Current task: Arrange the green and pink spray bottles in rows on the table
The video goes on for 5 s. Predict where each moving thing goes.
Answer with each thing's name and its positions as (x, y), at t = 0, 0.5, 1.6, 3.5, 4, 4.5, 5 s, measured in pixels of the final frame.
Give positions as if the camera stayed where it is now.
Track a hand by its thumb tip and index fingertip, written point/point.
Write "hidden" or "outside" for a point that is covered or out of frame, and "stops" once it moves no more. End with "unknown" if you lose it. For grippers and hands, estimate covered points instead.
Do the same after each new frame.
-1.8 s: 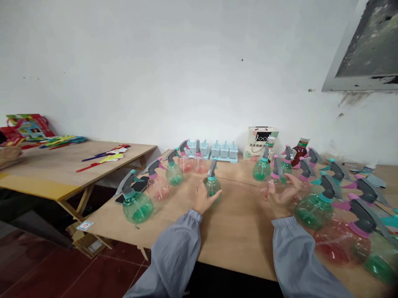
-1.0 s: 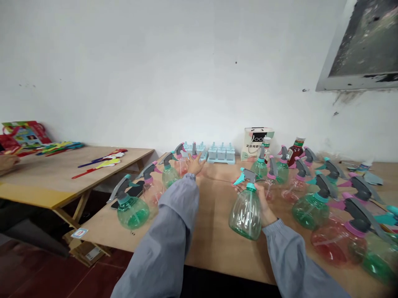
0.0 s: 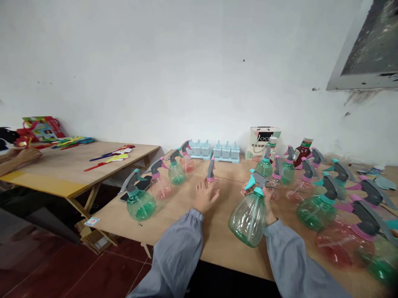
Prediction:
green spray bottle: (250, 215) (249, 218) (279, 209) (280, 203) stops
pink spray bottle: (210, 184) (210, 184) (210, 184) (281, 259) (290, 253) (297, 249) (310, 249)
green spray bottle: (141, 201) (141, 201) (141, 201) (144, 213) (150, 217) (177, 217) (200, 231)
left hand: (217, 191)/(217, 181) (217, 191)/(217, 181) (218, 192)/(218, 182) (149, 201)/(145, 198) (156, 203)/(150, 187) (184, 203)/(184, 192) (197, 206)/(202, 205)
right hand: (266, 183)/(241, 178) (265, 185)/(241, 182) (280, 194)/(279, 193) (291, 206)/(256, 196) unknown

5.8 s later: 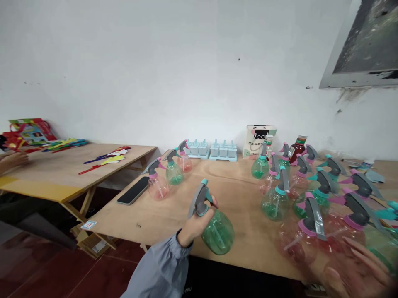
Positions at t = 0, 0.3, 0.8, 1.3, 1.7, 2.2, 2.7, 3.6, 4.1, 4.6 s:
green spray bottle: (215, 226) (235, 224) (255, 225) stops
pink spray bottle: (157, 184) (157, 184) (157, 184) (158, 186) (175, 195) (204, 201) (209, 203) (246, 193) stops
green spray bottle: (173, 171) (173, 171) (173, 171) (173, 171) (173, 171) (173, 171) (173, 171) (173, 171) (173, 171) (184, 183)
left hand: (216, 208)/(218, 206) (250, 219)/(247, 201) (272, 251)/(252, 189) (160, 176)/(151, 168) (178, 184)/(173, 175) (201, 176)/(201, 181) (208, 177)/(207, 182) (263, 192)/(252, 168) (167, 162)/(160, 160) (189, 174)/(185, 162)

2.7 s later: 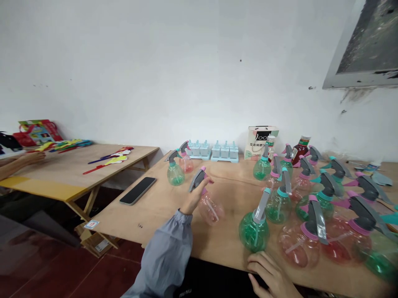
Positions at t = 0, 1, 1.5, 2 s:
pink spray bottle: (210, 204) (247, 195) stops
green spray bottle: (175, 171) (175, 171) (175, 171) (185, 184)
left hand: (209, 178)/(208, 183) (264, 194)/(253, 169) (168, 163)/(161, 161) (190, 175)/(186, 163)

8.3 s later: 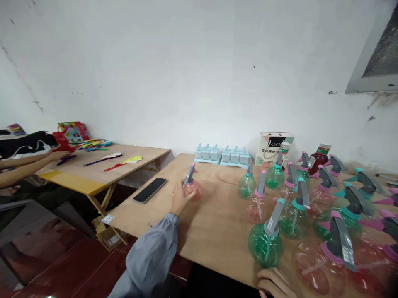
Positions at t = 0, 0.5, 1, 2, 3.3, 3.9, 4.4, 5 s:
green spray bottle: (247, 183) (247, 183) (247, 183) (229, 187) (222, 194) (211, 197) (177, 187) (181, 176)
pink spray bottle: (192, 186) (193, 175) (194, 163) stops

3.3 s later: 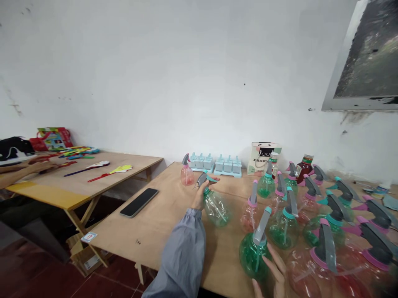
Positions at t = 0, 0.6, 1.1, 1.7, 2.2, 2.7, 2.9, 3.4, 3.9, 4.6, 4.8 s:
green spray bottle: (256, 250) (256, 250) (256, 250) (256, 250) (256, 250) (256, 250) (255, 249) (254, 247) (249, 239) stops
pink spray bottle: (250, 213) (250, 213) (250, 213) (250, 213) (250, 213) (238, 211) (234, 211) (215, 205) stops
green spray bottle: (215, 204) (204, 208) (169, 198) (174, 187) (177, 184) stops
left hand: (210, 179)/(215, 182) (215, 184)/(211, 183) (177, 181)/(174, 181) (182, 182)/(170, 183) (185, 181)/(169, 174) unknown
right hand: (258, 272)/(261, 256) (257, 274)/(263, 255) (258, 273)/(262, 255) (255, 267)/(270, 243) (254, 267)/(269, 244) (256, 270)/(269, 245) (255, 271)/(268, 245) (250, 263)/(263, 238) (246, 256)/(257, 231) stops

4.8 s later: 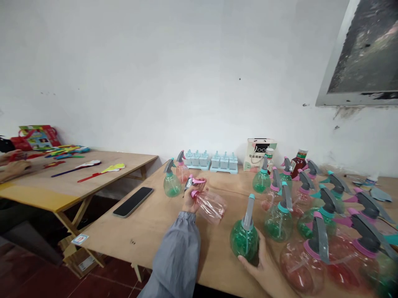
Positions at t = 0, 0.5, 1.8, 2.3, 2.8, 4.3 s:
green spray bottle: (244, 234) (245, 235) (244, 235) (244, 235) (244, 236) (203, 232)
pink spray bottle: (210, 204) (209, 206) (165, 215) (154, 202) (157, 197) (157, 197)
left hand: (200, 187)/(200, 178) (193, 177)/(195, 182) (170, 185)/(168, 186) (156, 185)/(149, 187) (151, 193)/(123, 185) (202, 200)/(204, 196)

